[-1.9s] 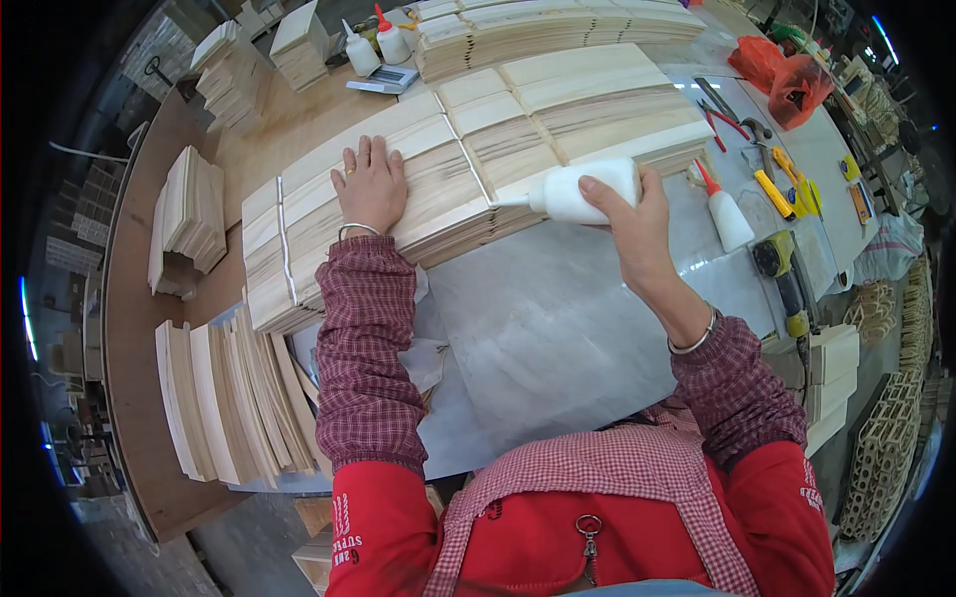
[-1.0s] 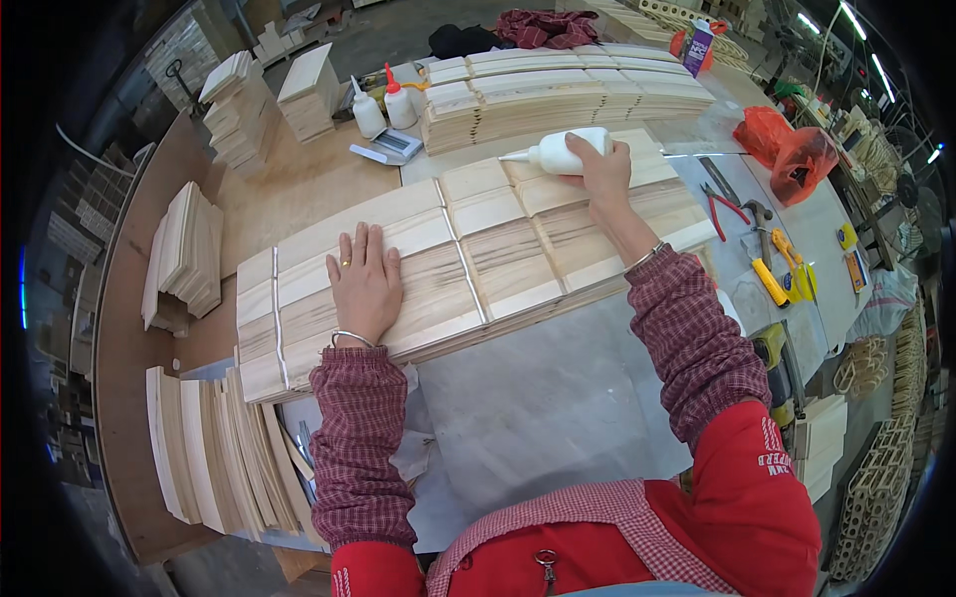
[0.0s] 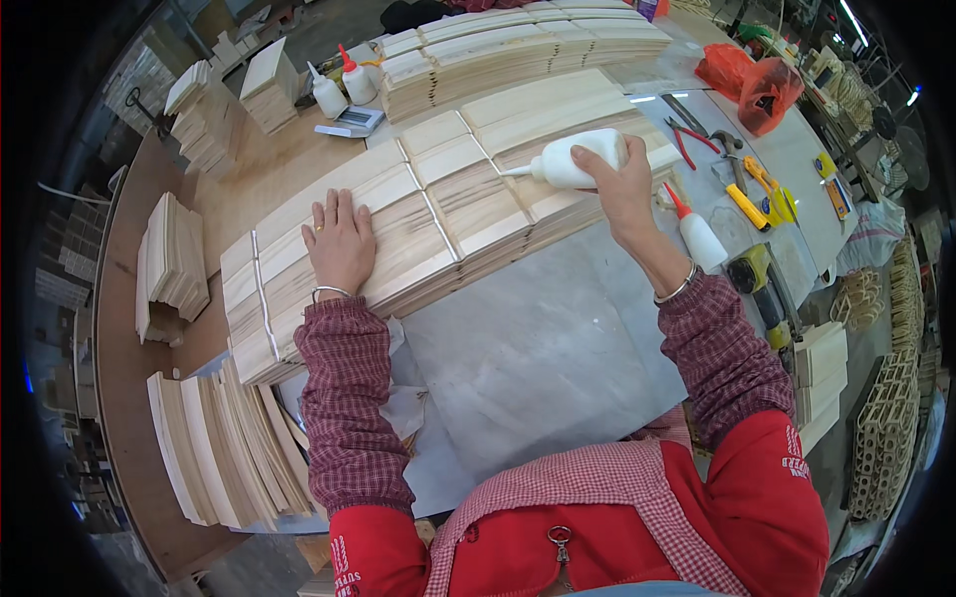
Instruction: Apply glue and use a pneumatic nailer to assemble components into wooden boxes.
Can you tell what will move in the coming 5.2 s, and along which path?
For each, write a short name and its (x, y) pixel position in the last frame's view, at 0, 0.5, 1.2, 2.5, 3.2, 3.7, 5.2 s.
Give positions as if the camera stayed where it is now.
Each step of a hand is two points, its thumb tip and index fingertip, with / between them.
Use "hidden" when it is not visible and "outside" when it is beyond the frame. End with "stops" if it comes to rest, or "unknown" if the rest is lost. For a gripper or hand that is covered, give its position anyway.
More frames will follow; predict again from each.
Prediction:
white glue bottle with white nozzle: (577, 160) (600, 192) (722, 191) (714, 199) stops
grooved wooden strip that folds into a box frame: (441, 264) (441, 264) (441, 264) (426, 242) (432, 253) (433, 246) (526, 347)
right hand: (581, 152)/(609, 140) (604, 188)/(634, 170) (755, 178)/(731, 180) (619, 157)/(613, 182) (614, 168)/(615, 186) (613, 174)/(611, 191) (688, 254)/(683, 248)

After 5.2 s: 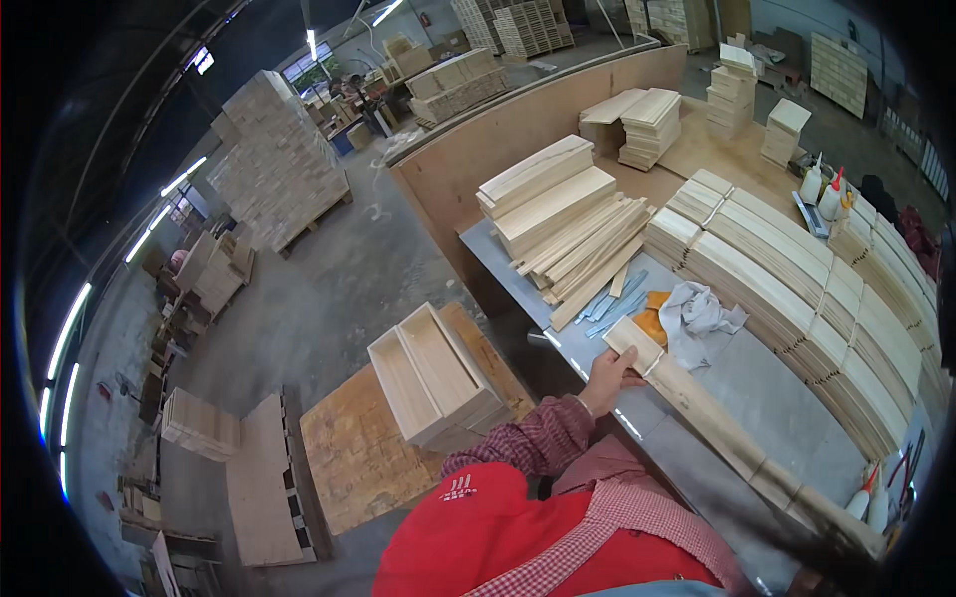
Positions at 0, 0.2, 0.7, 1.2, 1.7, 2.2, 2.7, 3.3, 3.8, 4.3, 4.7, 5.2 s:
grooved wooden strip that folds into a box frame: (732, 440) (728, 431) (737, 457) (735, 462) (741, 452) (736, 442) (735, 450) (738, 454) (738, 453) (735, 458) (735, 456) (726, 436)
left hand: (633, 349)/(638, 354) (630, 350)/(636, 354) (647, 372)/(649, 373) (678, 394)/(677, 389) (688, 418)/(692, 389) (678, 405)/(700, 363) (681, 418)/(709, 376) (682, 426)/(713, 381) (684, 426)/(715, 382) (683, 430)/(714, 387) (685, 425)/(708, 386) (696, 392)/(690, 393)
right hand: (826, 532)/(828, 527) (829, 524)/(827, 522) (827, 510)/(837, 500) (804, 494)/(835, 444) (754, 471)/(780, 421) (741, 461)/(765, 413) (732, 463)/(756, 415) (732, 465)/(756, 417) (731, 465)/(756, 417) (730, 466)/(754, 419) (730, 464)/(754, 417) (733, 454)/(755, 411)

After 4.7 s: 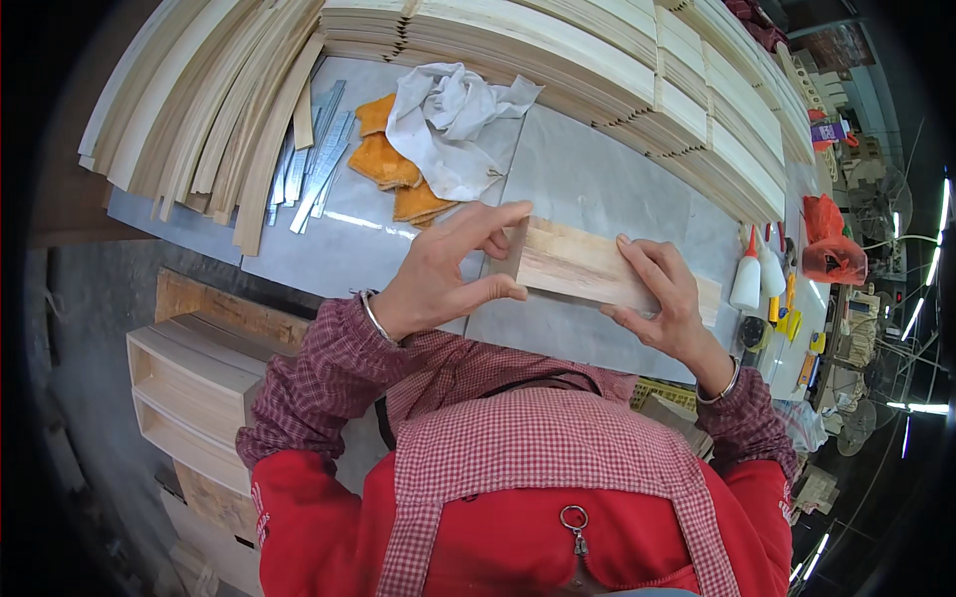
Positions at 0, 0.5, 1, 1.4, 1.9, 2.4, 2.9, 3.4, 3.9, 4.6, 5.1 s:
grooved wooden strip that folds into a box frame: (589, 267) (570, 254) (600, 258) (570, 263) (611, 270) (578, 266) (570, 269) (576, 268) (562, 243) (600, 267) (607, 276)
yellow-green pneumatic nailer: (753, 337) (753, 337) (753, 337) (741, 336) (805, 338) (711, 240) (671, 221) (693, 253) (659, 303) (788, 321) (787, 354)
left hand: (522, 293)/(530, 221) (518, 245)/(507, 245) (508, 225)/(494, 223) (475, 237)/(461, 248) (508, 248)/(507, 249) (523, 255)/(517, 259) (524, 257)/(518, 258) (522, 250)/(512, 256) (524, 245)/(515, 252) (499, 258)/(500, 236) (508, 249)/(512, 194)
right hand: (607, 307)/(619, 240) (607, 295)/(618, 233) (606, 405)/(587, 395) (734, 361)/(756, 347) (783, 365)/(783, 355) (700, 335)/(701, 308) (668, 320)/(667, 271) (683, 351)/(686, 295) (664, 390)/(660, 326) (760, 374)/(764, 360) (770, 376)/(772, 373)

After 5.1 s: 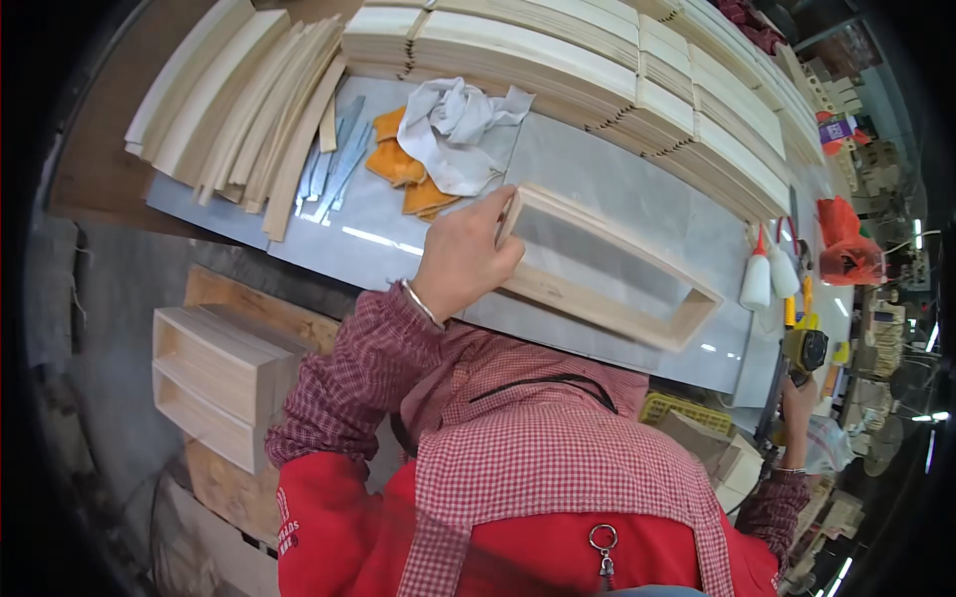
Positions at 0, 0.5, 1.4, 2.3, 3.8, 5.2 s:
grooved wooden strip that folds into a box frame: (605, 269) (593, 256) (613, 256) (585, 295) (589, 238) (589, 238)
yellow-green pneumatic nailer: (804, 352) (781, 333) stops
white glue bottle with red nozzle: (756, 279) (756, 279) (756, 279) (756, 279) (756, 279) (691, 260)
left hand: (502, 237)/(504, 187) (500, 221)/(493, 184) (458, 214)/(473, 199) (474, 247)/(479, 225) (426, 230)/(431, 214) (412, 228)/(417, 215)
right hand: (788, 378)/(791, 376) (770, 355)/(785, 350) (713, 298)/(708, 289) (694, 301)/(681, 293) (738, 302)/(742, 298) (726, 263)/(710, 232)

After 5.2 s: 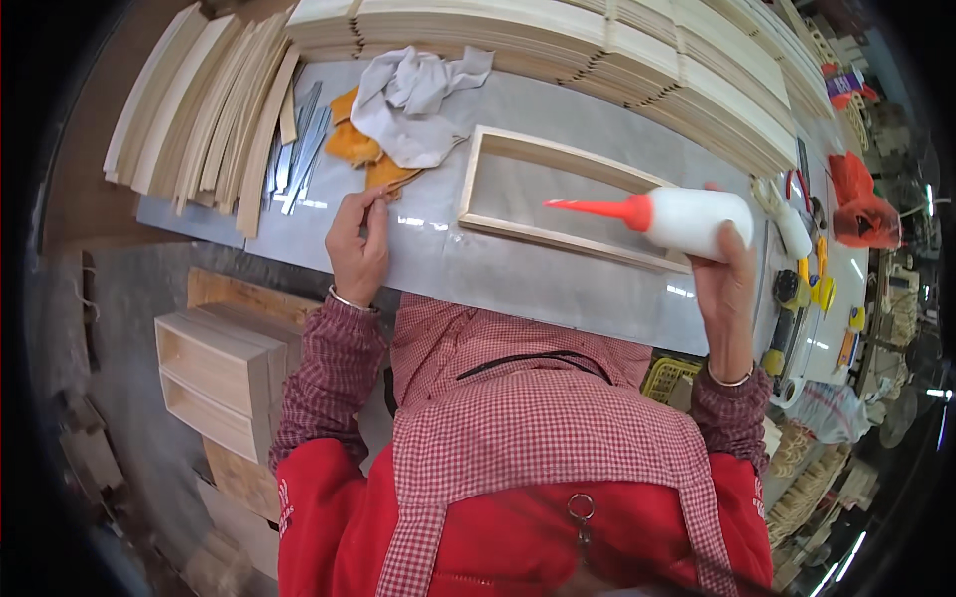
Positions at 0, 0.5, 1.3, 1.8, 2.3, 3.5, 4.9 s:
white glue bottle with red nozzle: (687, 221) (611, 198) (614, 149) (665, 162) (709, 176) (782, 273) (631, 224)
right hand: (725, 224)/(708, 190) (639, 194)/(640, 161) (639, 144)/(647, 121) unknown

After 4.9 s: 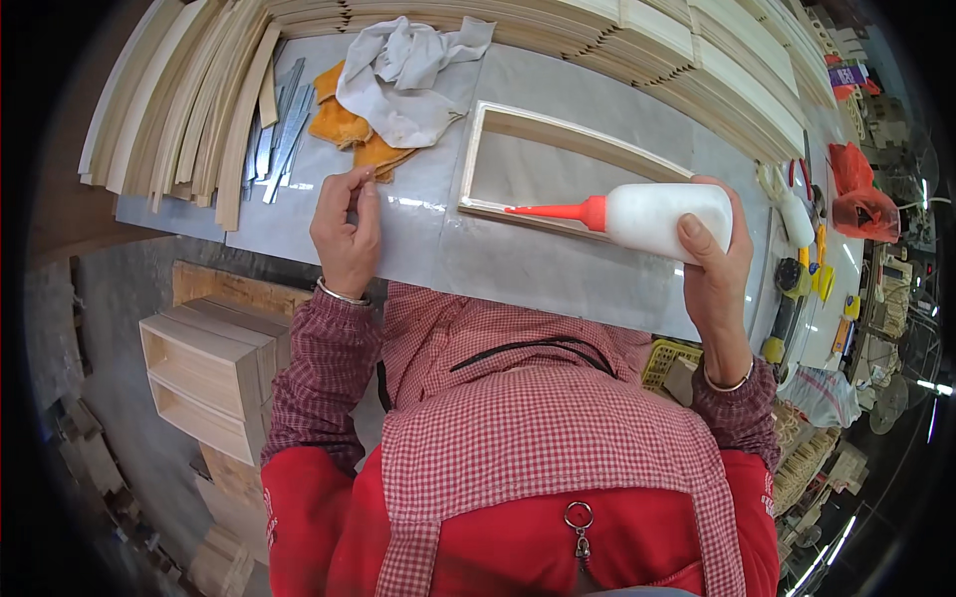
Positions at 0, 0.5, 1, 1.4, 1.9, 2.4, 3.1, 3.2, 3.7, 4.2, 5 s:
white glue bottle with red nozzle: (660, 219) (778, 289) (805, 319) (823, 300) (775, 236) stops
thin rectangular wooden panel: hidden hidden hidden hidden hidden (166, 77) (166, 76) (161, 77) outside (621, 165) (591, 211)
left hand: (371, 187)/(374, 172) (365, 188)/(367, 172) (353, 186)/(356, 170) (353, 186)/(354, 174) (320, 168)/(317, 152) (143, 152)/(122, 154) (150, 155)/(131, 154) (140, 160)/(126, 163) (136, 152)/(130, 125) (469, 163)/(445, 86) (456, 227)/(443, 179)
right hand: (682, 222)/(696, 180) (756, 287)/(768, 258) (779, 317)/(790, 298) (800, 298)/(788, 284) (764, 236)/(770, 251) (780, 264)/(790, 262) (775, 257)/(783, 245) (773, 252)/(781, 240) (785, 195)/(742, 180) (742, 232)/(737, 206) (694, 252)/(699, 242)

